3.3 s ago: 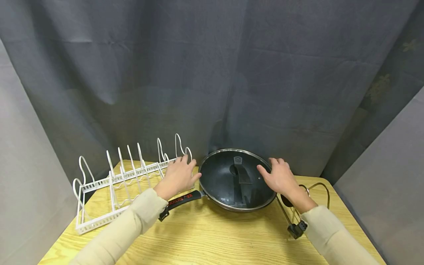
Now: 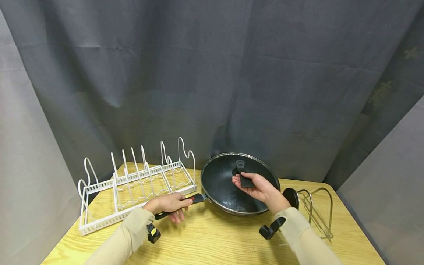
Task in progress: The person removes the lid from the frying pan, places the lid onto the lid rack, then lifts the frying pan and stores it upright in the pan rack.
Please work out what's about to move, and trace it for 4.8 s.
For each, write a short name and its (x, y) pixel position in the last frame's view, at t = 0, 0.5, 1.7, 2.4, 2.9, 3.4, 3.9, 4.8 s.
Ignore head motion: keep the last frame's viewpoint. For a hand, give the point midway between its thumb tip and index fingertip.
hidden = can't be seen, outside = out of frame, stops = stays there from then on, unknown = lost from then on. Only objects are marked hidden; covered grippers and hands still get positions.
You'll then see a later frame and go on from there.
glass lid with black handle: (240, 182) (240, 182) (240, 182) (240, 181) (241, 180) (240, 174) (245, 169) (270, 166)
right hand: (244, 172) (244, 172) (242, 169) (243, 169) (244, 169) (243, 165) (246, 163) (267, 164)

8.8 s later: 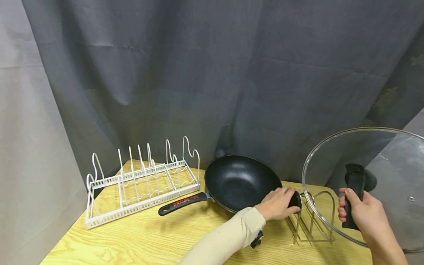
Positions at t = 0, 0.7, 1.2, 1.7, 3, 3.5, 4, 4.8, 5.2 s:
glass lid with black handle: (372, 188) (365, 190) (362, 193) (354, 195) (341, 199) (338, 200) (335, 199) (331, 199) (331, 200)
right hand: (342, 188) (337, 191) (331, 194) (323, 198) (315, 207) (315, 206) (313, 203) (310, 201) (309, 200)

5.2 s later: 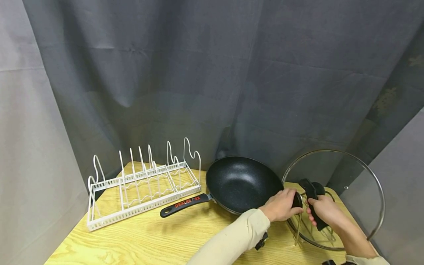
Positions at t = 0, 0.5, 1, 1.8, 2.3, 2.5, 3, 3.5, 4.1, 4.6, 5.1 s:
left hand: (303, 198) (303, 198) (303, 198) (303, 198) (303, 198) (303, 198) (303, 198) (304, 198) (302, 198) (284, 190) (264, 187)
right hand: (311, 201) (310, 199) (309, 199) (310, 200) (310, 200) (310, 200) (311, 200) (312, 199) (315, 199) (318, 191) (317, 189)

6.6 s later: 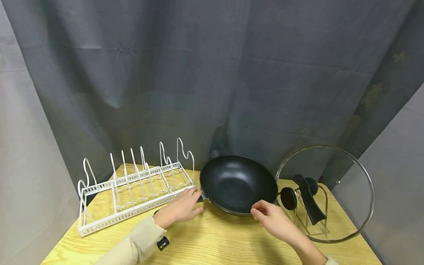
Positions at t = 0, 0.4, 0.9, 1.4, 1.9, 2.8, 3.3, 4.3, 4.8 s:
left hand: (209, 197) (202, 197) (193, 198) (189, 199) (187, 201) (186, 203) (186, 204) (186, 208) (191, 215)
right hand: (255, 207) (239, 209) (221, 213) (209, 213) (203, 209) (200, 197) (200, 194) (198, 193) (199, 197)

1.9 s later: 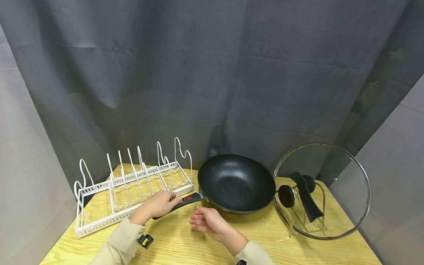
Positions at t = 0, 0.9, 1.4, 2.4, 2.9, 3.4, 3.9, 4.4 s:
left hand: (185, 200) (184, 203) (184, 203) (184, 208) (189, 214) (193, 221) (200, 227) (207, 230)
right hand: (202, 208) (198, 197) (199, 193) (196, 193) (198, 196) (200, 199) (203, 204) (206, 206)

